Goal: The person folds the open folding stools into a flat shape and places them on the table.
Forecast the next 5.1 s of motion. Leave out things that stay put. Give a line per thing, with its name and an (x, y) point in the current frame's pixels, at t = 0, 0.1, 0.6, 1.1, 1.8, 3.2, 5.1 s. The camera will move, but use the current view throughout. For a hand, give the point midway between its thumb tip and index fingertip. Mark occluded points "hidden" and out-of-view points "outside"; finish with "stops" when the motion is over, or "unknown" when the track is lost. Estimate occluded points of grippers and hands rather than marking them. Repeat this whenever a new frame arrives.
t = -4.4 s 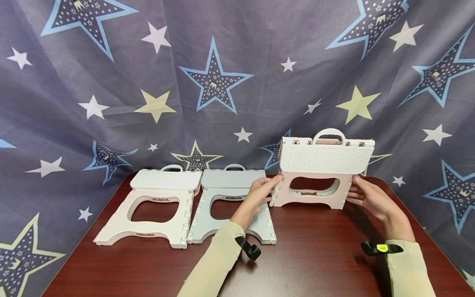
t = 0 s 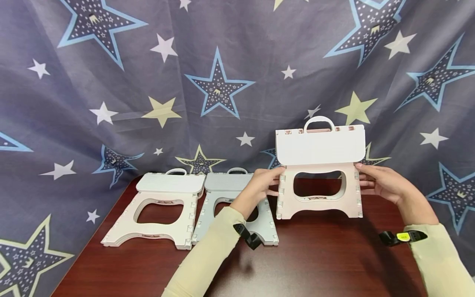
pink and white folding stool: (319, 169) (319, 169) (319, 170) (317, 174) (316, 177) (317, 189) (316, 198)
left hand: (280, 171) (279, 172) (279, 173) (277, 176) (278, 180) (281, 195) (279, 203)
right hand: (347, 169) (347, 169) (345, 169) (342, 173) (341, 176) (339, 189) (339, 200)

